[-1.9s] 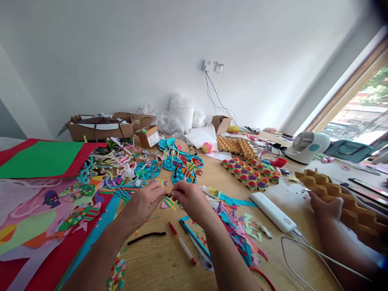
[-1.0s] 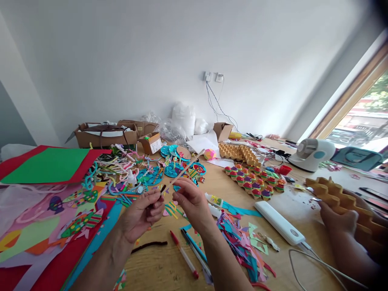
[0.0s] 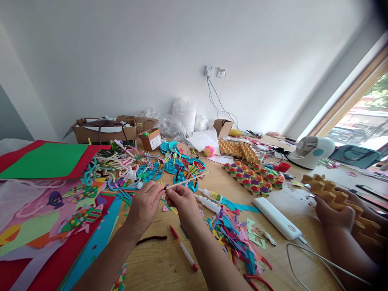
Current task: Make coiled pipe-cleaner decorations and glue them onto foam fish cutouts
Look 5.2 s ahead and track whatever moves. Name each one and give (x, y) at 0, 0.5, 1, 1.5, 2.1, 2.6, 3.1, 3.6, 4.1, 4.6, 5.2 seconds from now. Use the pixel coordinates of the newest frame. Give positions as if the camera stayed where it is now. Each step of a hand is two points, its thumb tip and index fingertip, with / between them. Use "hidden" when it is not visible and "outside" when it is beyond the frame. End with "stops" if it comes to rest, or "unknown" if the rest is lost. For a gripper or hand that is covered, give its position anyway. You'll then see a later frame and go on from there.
thin wooden stick: (188, 180) (180, 170) (188, 184) hidden hidden (190, 198) (180, 205) (180, 215) (171, 284) outside outside
dark brown pipe cleaner: (166, 190) (161, 187) (167, 195) (173, 200) (174, 202) (172, 202) (158, 196) (145, 201) (148, 188) (162, 194) (163, 187)
left hand: (163, 189)/(166, 192) (160, 186)/(160, 192) (168, 193)/(168, 198) (172, 200)/(175, 205) (170, 203)/(174, 209) (169, 201)/(173, 206) (157, 198)/(162, 181) (152, 198)/(154, 202) (148, 188)/(151, 185) (159, 192)/(158, 193) (157, 191)/(158, 183)
right hand: (166, 189)/(167, 195) (168, 192)/(164, 191) (169, 194)/(168, 198) (175, 200)/(175, 203) (175, 203)/(177, 206) (171, 203)/(175, 205) (169, 203)/(170, 205) (171, 209)/(172, 210) (162, 281)/(158, 287) (164, 201)/(166, 197) (171, 191)/(171, 191)

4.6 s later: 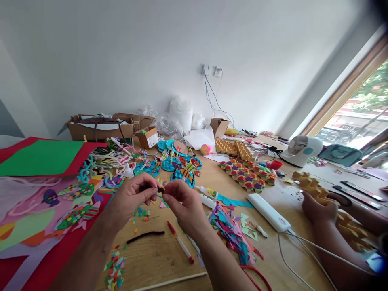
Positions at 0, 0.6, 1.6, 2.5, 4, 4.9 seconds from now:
dark brown pipe cleaner: (161, 190) (163, 182) (164, 181) (167, 187) (179, 196) (191, 209)
left hand: (158, 188)/(156, 189) (156, 187)/(157, 180) (154, 182)/(152, 182) (159, 184)/(157, 185) (171, 193)/(170, 193) (173, 197)/(173, 189)
right hand: (163, 197)/(164, 193) (170, 187)/(169, 187) (173, 186)/(175, 187) (177, 190)/(180, 190) (186, 201)/(185, 203) (200, 207)/(196, 208)

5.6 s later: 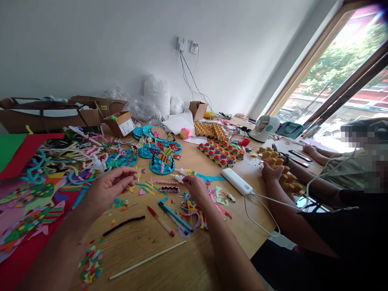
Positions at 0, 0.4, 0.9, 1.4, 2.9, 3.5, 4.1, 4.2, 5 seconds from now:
thin wooden stick: (149, 259) (149, 259) (149, 259) (149, 259) (142, 174) (142, 175) (143, 177) (143, 177) (166, 181)
dark brown pipe cleaner: (124, 223) (124, 223) (134, 198) (125, 193) (111, 199) (113, 200) (112, 209) (111, 208) (111, 204)
left hand: (137, 178)/(137, 174) (108, 170)/(113, 166) (98, 164)/(100, 156) (125, 176)/(128, 179) (122, 172)/(126, 168) (120, 172)/(126, 168) (119, 171)/(122, 171) (118, 171)/(121, 170) (129, 171)/(129, 170)
right hand: (184, 182)/(180, 182) (142, 218)/(137, 216) (141, 204)/(139, 208) (127, 216)/(131, 212) (139, 175)/(130, 174) (139, 174)/(131, 175) (136, 175)/(130, 179) (136, 175)/(130, 179) (129, 178)/(125, 179)

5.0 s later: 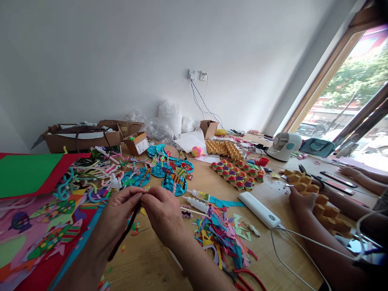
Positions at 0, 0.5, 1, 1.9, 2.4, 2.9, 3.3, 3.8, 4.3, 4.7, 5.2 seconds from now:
thin wooden stick: (179, 206) (180, 209) (179, 208) (182, 196) (197, 193) (175, 189) (169, 185) (180, 180) (168, 179) (178, 188) (167, 182)
dark brown pipe cleaner: (126, 230) (144, 207) (152, 198) (151, 178) (150, 197) (157, 212) (158, 213) (160, 211) (152, 210) (154, 198) (146, 184)
left hand: (144, 194)/(144, 192) (147, 193)/(146, 193) (147, 193)/(146, 194) (145, 194)/(142, 194) (148, 198)/(145, 195) (145, 198)/(145, 201) (143, 200)/(151, 202) (146, 198)/(153, 194) (140, 192)/(144, 192) (152, 200)/(157, 200) (149, 201)/(147, 196)
right hand: (144, 202)/(140, 202) (145, 200)/(141, 202) (150, 197)/(145, 202) (154, 197)/(155, 202) (155, 193)/(148, 193) (146, 198)/(148, 201) (148, 194)/(150, 201) (150, 194)/(151, 198) (143, 200)/(149, 198) (161, 186)/(158, 188) (161, 194)/(162, 190)

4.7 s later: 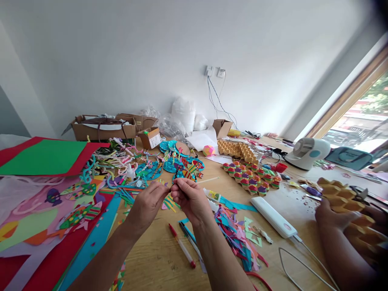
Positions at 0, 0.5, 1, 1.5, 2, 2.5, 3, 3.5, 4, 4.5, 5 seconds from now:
thin wooden stick: (194, 184) (184, 176) (195, 180) (195, 185) (198, 182) (187, 177) (185, 181) (186, 178) (191, 164) (191, 165) (184, 186)
dark brown pipe cleaner: (170, 190) (163, 176) (171, 191) (172, 195) (171, 191) (163, 193) (165, 192) (173, 194) (173, 183) (173, 184) (171, 194)
left hand: (168, 192)/(172, 192) (166, 192)/(164, 188) (171, 193)/(169, 193) (164, 195)/(172, 195) (167, 193)/(171, 191) (158, 185)/(164, 186) (161, 188)/(166, 188) (170, 197)/(172, 202) (165, 194)/(165, 191) (168, 195)/(166, 192) (168, 191)/(170, 195)
right hand: (178, 179)/(174, 181) (177, 187)/(178, 183) (171, 190)/(169, 194) (173, 193)/(172, 199) (173, 187)/(173, 195) (161, 191)/(160, 193) (168, 193)/(167, 199) (178, 189)/(178, 192) (177, 189)/(172, 181) (177, 188)/(178, 187) (173, 197)/(173, 200)

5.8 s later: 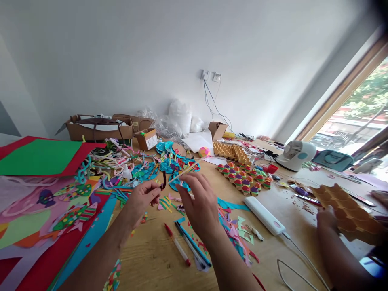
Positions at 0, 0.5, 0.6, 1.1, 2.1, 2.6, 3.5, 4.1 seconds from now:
thin wooden stick: (184, 171) (182, 181) (183, 180) (195, 188) (189, 179) (173, 162) (184, 168) (183, 170)
dark brown pipe cleaner: (164, 180) (170, 192) (168, 192) (170, 191) (162, 186) (160, 183) (164, 183) (164, 186)
left hand: (163, 189)/(162, 192) (167, 196)/(166, 197) (167, 194)/(166, 196) (163, 193)/(168, 195) (161, 184)/(165, 188) (159, 181)/(156, 186) (160, 184)/(162, 187) (160, 185)/(161, 187)
right hand: (178, 185)/(174, 183) (172, 189)/(168, 188) (172, 190)/(170, 193) (172, 193)/(172, 195) (163, 185)/(163, 190) (168, 186)/(167, 187) (169, 186)/(171, 192) (166, 190)/(167, 198)

